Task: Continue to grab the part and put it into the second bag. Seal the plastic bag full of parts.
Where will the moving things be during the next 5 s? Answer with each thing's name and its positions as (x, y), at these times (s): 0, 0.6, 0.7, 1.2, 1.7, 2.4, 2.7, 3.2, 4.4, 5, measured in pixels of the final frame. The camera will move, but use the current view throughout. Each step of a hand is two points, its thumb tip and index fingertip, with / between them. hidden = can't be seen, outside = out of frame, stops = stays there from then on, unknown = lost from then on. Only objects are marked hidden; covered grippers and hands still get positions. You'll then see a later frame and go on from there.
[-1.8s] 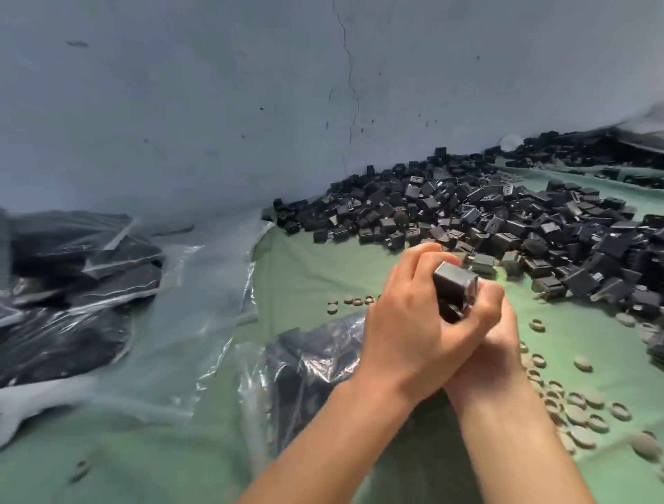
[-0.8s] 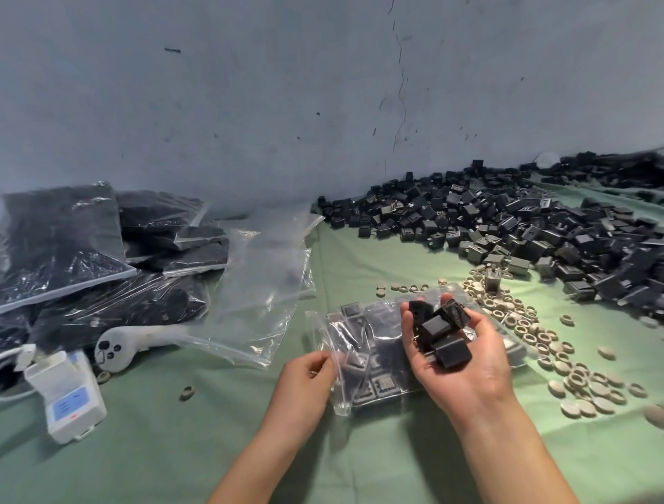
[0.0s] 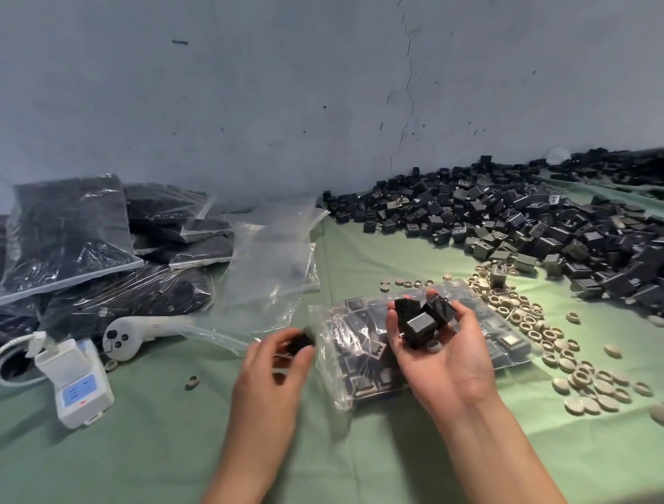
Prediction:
clear zip bag of black parts: (410, 343) (410, 343) (410, 343) (410, 343) (410, 343) (410, 343) (426, 339) (432, 338) (427, 338) (336, 270)
handful of black plastic parts: (425, 318) (421, 313) (416, 312) (418, 320) (415, 321) (419, 310) (399, 306) (345, 324) hidden hidden
small black plastic part: (420, 328) (418, 320) (412, 321) (301, 327) (345, 350) hidden hidden hidden hidden hidden
small black plastic part: hidden hidden hidden (428, 328) (426, 327) (310, 348) hidden hidden hidden hidden
left hand: (314, 348)/(309, 334) (337, 350)/(327, 315) (321, 330)/(315, 300) (293, 329)/(295, 323) (331, 345)/(352, 348) (300, 343)/(306, 343) (341, 336)/(356, 341) (336, 312)/(345, 309) (324, 307)/(322, 328) (290, 123)/(281, 130)
right hand: (443, 294)/(423, 287) (447, 293)/(421, 284) (441, 292)/(417, 283) (434, 297)/(415, 292) (425, 298)/(411, 289) (420, 292)/(415, 284) (397, 294)/(379, 305) (325, 341)/(329, 294) (359, 416)/(351, 363) (455, 108)/(422, 127)

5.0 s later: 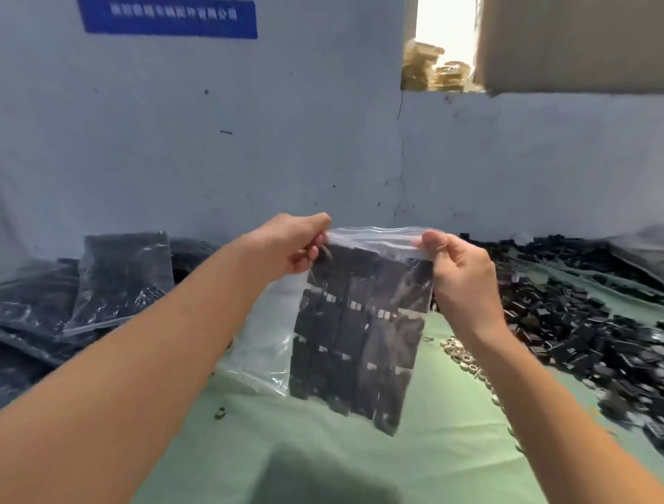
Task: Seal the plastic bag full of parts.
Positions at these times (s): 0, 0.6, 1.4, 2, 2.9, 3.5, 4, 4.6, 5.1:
clear zip bag of black parts: (360, 327) (340, 327) (363, 362) (362, 375) (351, 379) stops
left hand: (329, 230)/(325, 236) (307, 239)/(305, 245) (329, 405)/(333, 420) (320, 407)/(324, 424) (314, 416)/(322, 438) (319, 418)/(332, 440) (326, 419)/(334, 437) (320, 417)/(322, 433) (325, 417)/(330, 435)
right hand: (428, 237)/(410, 243) (393, 239)/(386, 261) (413, 395)/(400, 401) (417, 401)/(409, 419) (329, 423)/(328, 435) (329, 421)/(325, 435) (331, 420)/(321, 436) (348, 420)/(340, 435) (341, 416)/(337, 433)

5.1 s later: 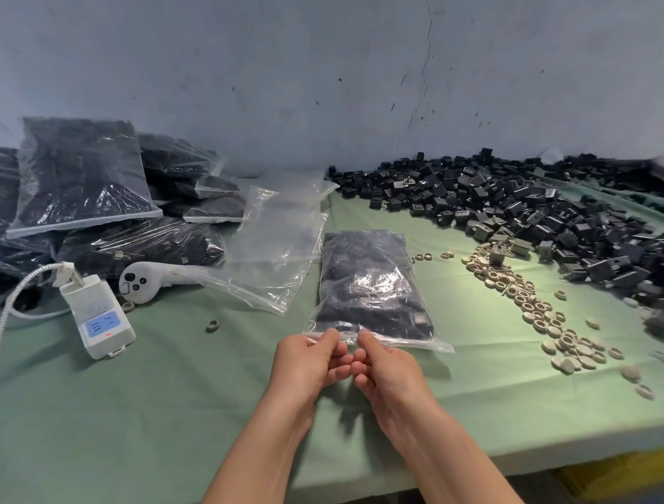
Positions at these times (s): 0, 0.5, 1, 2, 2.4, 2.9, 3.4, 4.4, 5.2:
left hand: (337, 332)/(344, 351) (351, 331)/(363, 355) (354, 332)/(363, 354) (369, 330)/(379, 350) (416, 339)/(423, 361) (413, 346)/(417, 353) (360, 341)/(357, 349) (393, 340)/(397, 358) (352, 341)/(356, 351)
right hand: (356, 331)/(353, 349) (355, 327)/(345, 349) (370, 331)/(356, 348) (425, 341)/(410, 352) (421, 348)/(416, 358) (419, 340)/(419, 352) (420, 331)/(408, 348) (389, 336)/(378, 347) (390, 338)/(382, 350)

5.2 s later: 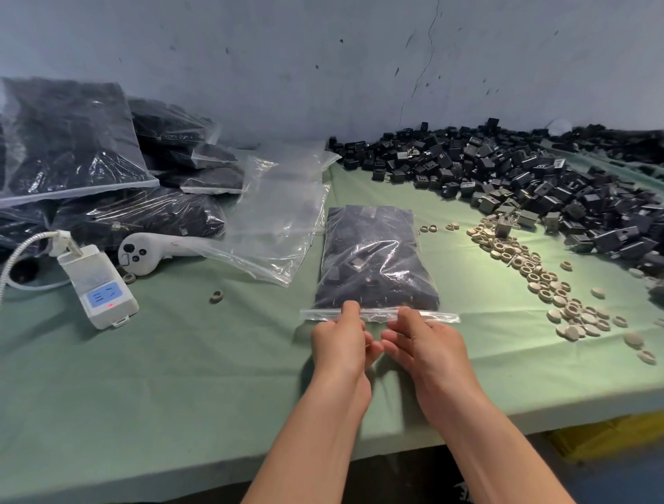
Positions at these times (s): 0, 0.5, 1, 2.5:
clear zip bag of black parts: (375, 262) (375, 263) (376, 262) outside
left hand: (358, 310)/(363, 320) (380, 319)/(380, 330) (364, 309)/(364, 316) outside
right hand: (396, 307)/(388, 319) (375, 316)/(372, 332) (381, 311)/(373, 323) outside

